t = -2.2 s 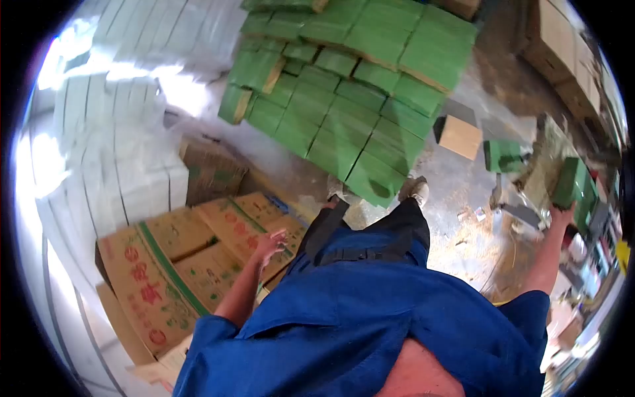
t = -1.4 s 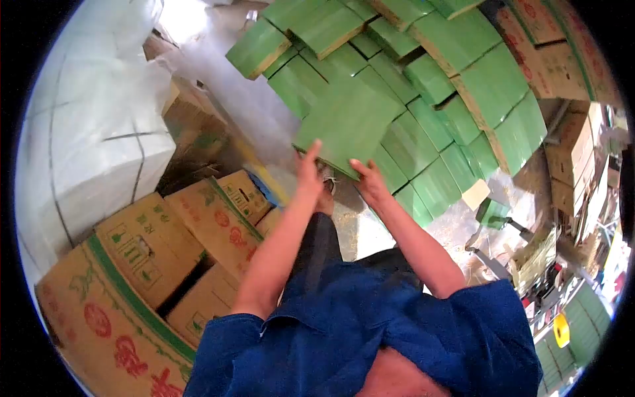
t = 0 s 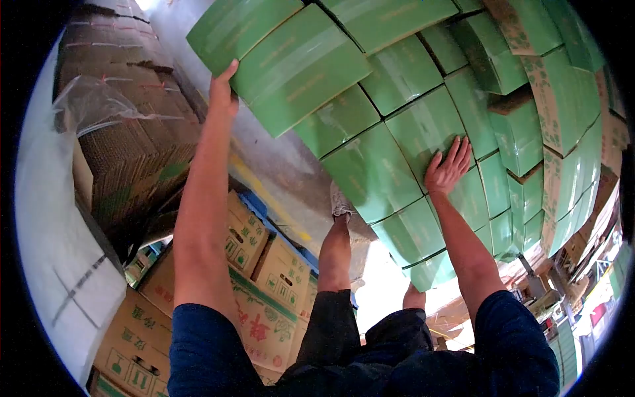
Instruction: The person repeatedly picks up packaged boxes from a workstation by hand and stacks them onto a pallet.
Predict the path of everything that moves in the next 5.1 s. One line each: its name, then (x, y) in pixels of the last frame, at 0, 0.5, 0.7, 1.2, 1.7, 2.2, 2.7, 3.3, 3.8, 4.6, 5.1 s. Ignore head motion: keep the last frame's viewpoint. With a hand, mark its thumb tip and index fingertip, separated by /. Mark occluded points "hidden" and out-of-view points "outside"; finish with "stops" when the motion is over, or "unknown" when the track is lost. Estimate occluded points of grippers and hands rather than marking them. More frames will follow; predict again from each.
green box with tan bottom: (485, 215) (485, 215) (485, 215) (485, 215) (485, 215) (485, 215) (485, 215) (485, 215) (485, 215) (488, 238) (491, 248)
left hand: (235, 60)/(233, 58) (232, 54)/(230, 50) (220, 51)/(220, 49) (215, 45)/(224, 48) (231, 53)/(233, 57) (326, 88)/(317, 28) (342, 87)/(339, 35) (416, 203)/(426, 174) (499, 293)/(507, 287) (493, 234)/(498, 220) (490, 250)/(496, 235)

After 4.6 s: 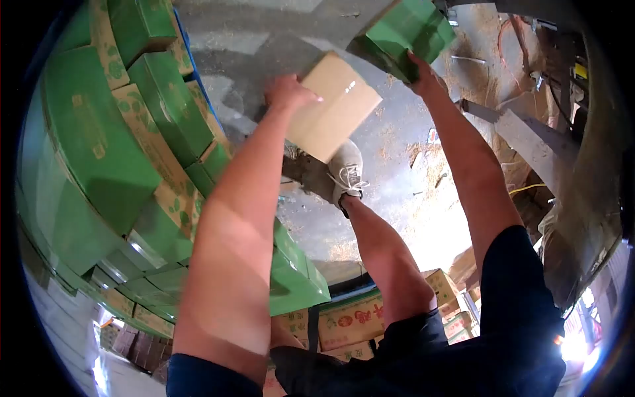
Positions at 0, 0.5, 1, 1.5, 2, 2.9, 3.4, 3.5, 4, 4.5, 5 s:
green box with tan bottom: (330, 105) (345, 114) (349, 265) (228, 370) (197, 373) (184, 369) (185, 370) (184, 368) (168, 329) (165, 328) (164, 325)
green sealed box: (407, 38) (398, 27) (416, 131) (250, 351) (147, 353) (116, 311) (120, 294) stops
left hand: (315, 100)/(293, 76) (341, 124)/(322, 89) (335, 287)/(301, 234) (207, 384)/(196, 354) (193, 387)/(182, 370) (195, 377)/(181, 376) (196, 371)/(183, 374) (194, 371)/(182, 374) (193, 346)/(197, 340) (178, 340)/(180, 334) (170, 336)/(170, 333)
right hand: (408, 50)/(404, 51) (410, 46)/(401, 47) (468, 145)/(439, 132) (322, 365)/(311, 330) (179, 376)/(175, 358) (132, 329)/(134, 321) (165, 369)/(176, 363) (164, 367)/(173, 358) (165, 331)/(157, 312) (160, 321)/(155, 311) (157, 320)/(149, 308)

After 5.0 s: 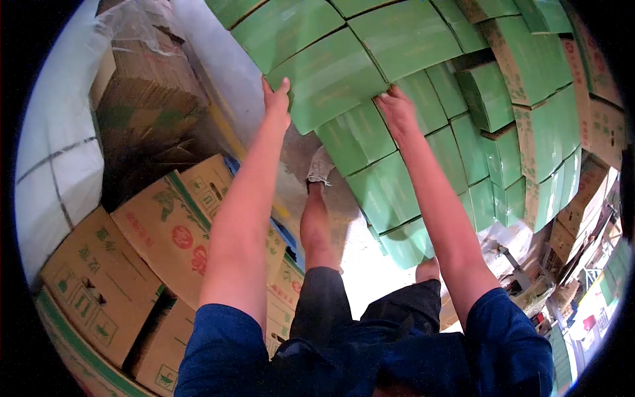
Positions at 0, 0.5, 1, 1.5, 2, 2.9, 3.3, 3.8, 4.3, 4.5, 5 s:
green box with tan bottom: (325, 79) (327, 79) (341, 83) stops
green sealed box: hidden hidden hidden hidden hidden (529, 340) (529, 340) (529, 340) (529, 340) (529, 340) (536, 324)
left hand: (289, 80)/(271, 71) (286, 79)/(268, 72) (314, 218)/(305, 209) (312, 292)/(311, 298) (342, 279)/(340, 260) (339, 240)/(339, 229) (438, 267)/(436, 250) (521, 314)/(519, 302) (535, 324)/(533, 306) (536, 322)/(536, 302) (538, 304)/(536, 297)
right hand: (381, 96)/(384, 83) (401, 95)/(410, 82) (425, 283)/(425, 276) (459, 304)/(459, 298) (414, 341)/(410, 340) (407, 327)/(406, 324) (439, 326)/(441, 323) (502, 343)/(498, 338) (508, 344)/(502, 339) (511, 344)/(505, 338) (522, 338)/(519, 334)

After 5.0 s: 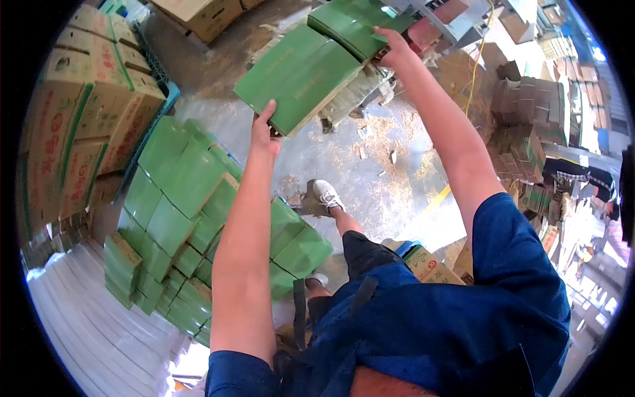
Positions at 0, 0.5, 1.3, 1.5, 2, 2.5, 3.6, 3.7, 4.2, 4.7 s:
green sealed box: (298, 79) (265, 133) (259, 318) (249, 311) (248, 308) stops
green sealed box: (355, 24) (345, 36) (216, 284) (216, 278) (218, 275) (213, 290) (214, 277) stops
green sealed box: hidden hidden hidden (278, 145) (278, 145) (278, 145) (262, 117) (277, 99) (292, 119) (277, 228)
green sealed box: hidden hidden hidden hidden hidden hidden (342, 43) (342, 43) (359, 27) (321, 35)
left hand: (270, 102)/(272, 101) (257, 158)/(249, 150) (274, 331)/(275, 324) (264, 319)/(263, 314) (264, 315)/(263, 312) (267, 313)/(267, 309) (254, 184)/(247, 171) (265, 120)/(273, 112) (270, 149)/(280, 141) (270, 251)/(277, 241)
right hand: (374, 28)/(373, 35) (370, 43)/(368, 56) (221, 291)/(222, 269) (220, 285)/(221, 267) (221, 281)/(218, 270) (209, 302)/(201, 302) (284, 117)/(277, 91) (297, 106)/(285, 83) (381, 29)/(379, 39) (339, 34)/(341, 40)

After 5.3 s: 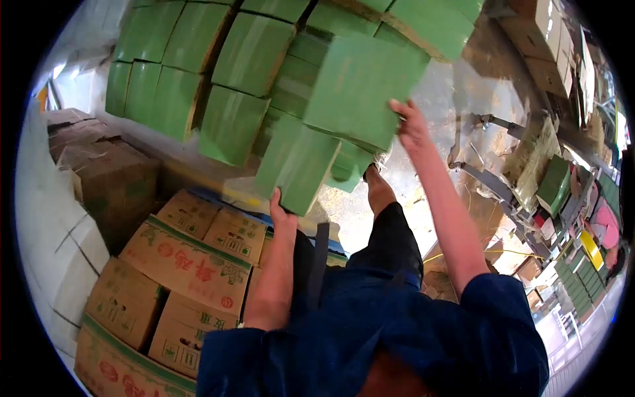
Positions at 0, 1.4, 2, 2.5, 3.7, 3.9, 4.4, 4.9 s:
green sealed box: (298, 164) hidden (283, 138) (283, 138) (283, 138) (283, 138) hidden hidden
green sealed box: (363, 91) (353, 66) stops
green sealed box: (554, 185) (568, 180) (556, 154) (336, 182) (335, 195) stops
green sealed box: hidden (561, 196) (559, 194) (410, 119) (378, 92) (377, 93) (404, 103) (441, 120)
green sealed box: hidden hidden hidden (553, 168) (553, 168) (553, 168) (566, 182) (571, 187)
left hand: (278, 187)/(284, 180) (520, 133)/(509, 128) (503, 139)/(497, 128) (317, 212)/(312, 204) (370, 117)/(352, 93) (367, 125)/(357, 101) (523, 123)/(513, 126) (547, 168)/(545, 148)
right hand: (393, 102)/(394, 95) (551, 212)/(544, 212) (553, 206)/(546, 198) (413, 149)/(417, 140) (384, 121)/(392, 119) (386, 125)/(390, 120) (548, 173)/(561, 173) (557, 202)/(549, 195)

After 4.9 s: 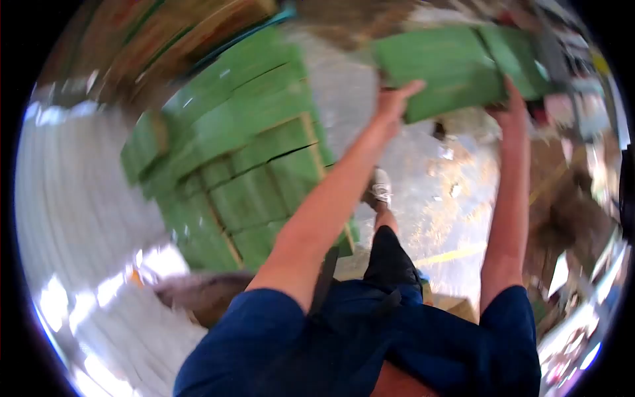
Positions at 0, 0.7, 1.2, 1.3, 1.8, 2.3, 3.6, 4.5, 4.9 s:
green sealed box: (437, 71) (291, 209) (280, 213) (279, 213) (293, 205) (249, 229) (224, 224) stops
green box with open bottom flaps: (518, 62) (474, 64) (490, 63) (490, 62) (462, 67) (376, 136) (492, 104) (594, 167) hidden
left hand: (420, 84)/(407, 67) (283, 215)/(288, 199) (256, 238)/(266, 230) (256, 236)/(267, 228) (264, 227)/(274, 218) (230, 250)/(239, 241) (350, 111)/(356, 106) (376, 187)/(375, 174) (264, 246)/(273, 244)
right hand: (509, 75)/(501, 79) (479, 99)/(467, 96) (500, 86)/(530, 91) (504, 70)/(554, 62) (459, 71)/(491, 27) (386, 164)/(437, 119) (479, 153)/(553, 121) (586, 210)/(583, 196) unknown

